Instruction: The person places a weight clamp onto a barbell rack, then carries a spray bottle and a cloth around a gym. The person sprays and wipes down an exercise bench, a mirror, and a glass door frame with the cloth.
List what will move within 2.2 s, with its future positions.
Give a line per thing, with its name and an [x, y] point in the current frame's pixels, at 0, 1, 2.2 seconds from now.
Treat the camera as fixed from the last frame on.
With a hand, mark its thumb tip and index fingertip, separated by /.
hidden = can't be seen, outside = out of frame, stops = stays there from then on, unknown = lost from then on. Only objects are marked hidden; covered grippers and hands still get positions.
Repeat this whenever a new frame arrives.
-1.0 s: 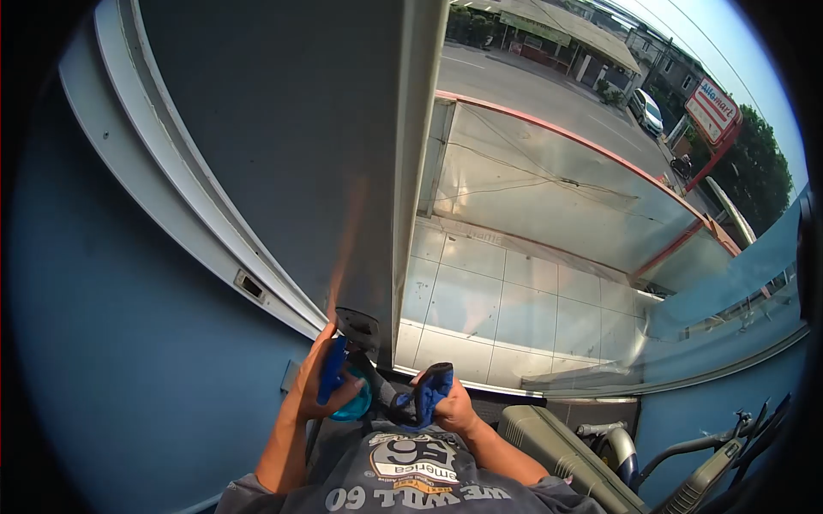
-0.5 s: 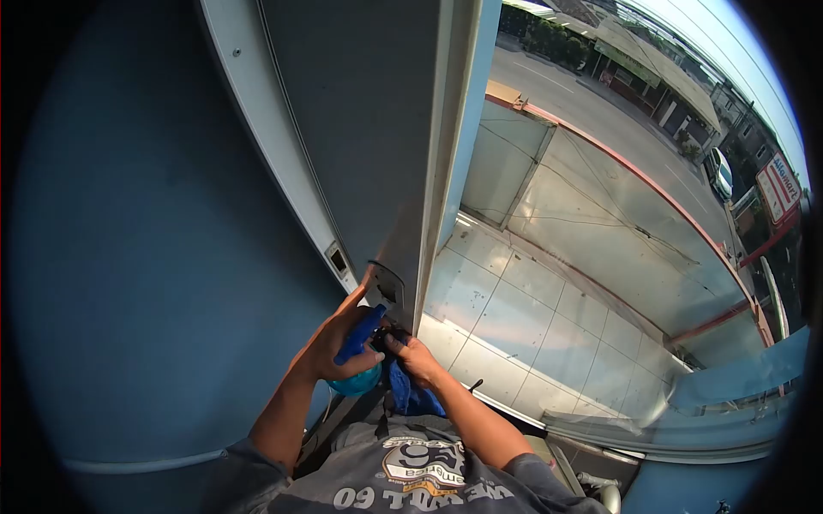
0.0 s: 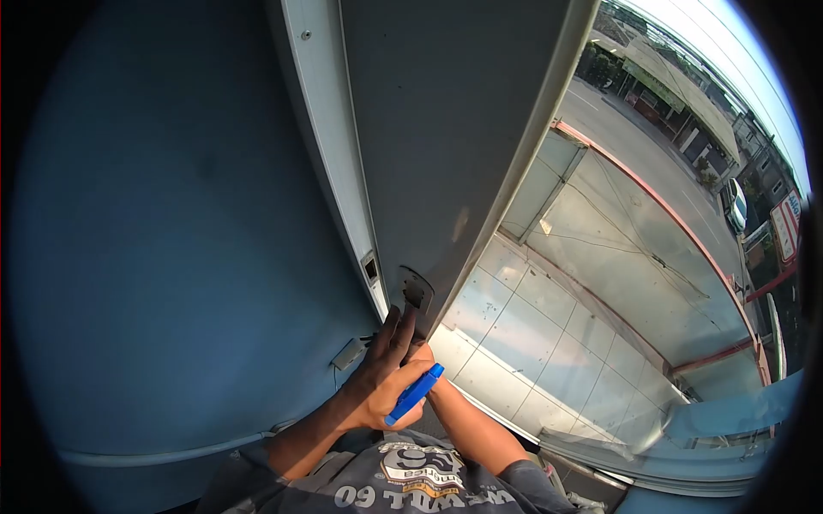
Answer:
teal spray bottle with blue trigger: [410, 396] [381, 372] [439, 501]
gray door with metal handle: [440, 154] [400, 153] [386, 223]
left hand: [420, 398]/[429, 364] [384, 375]/[402, 341] outside/[487, 496]
right hand: [389, 333]/[388, 324] [369, 311]/[371, 309] outside/[539, 512]

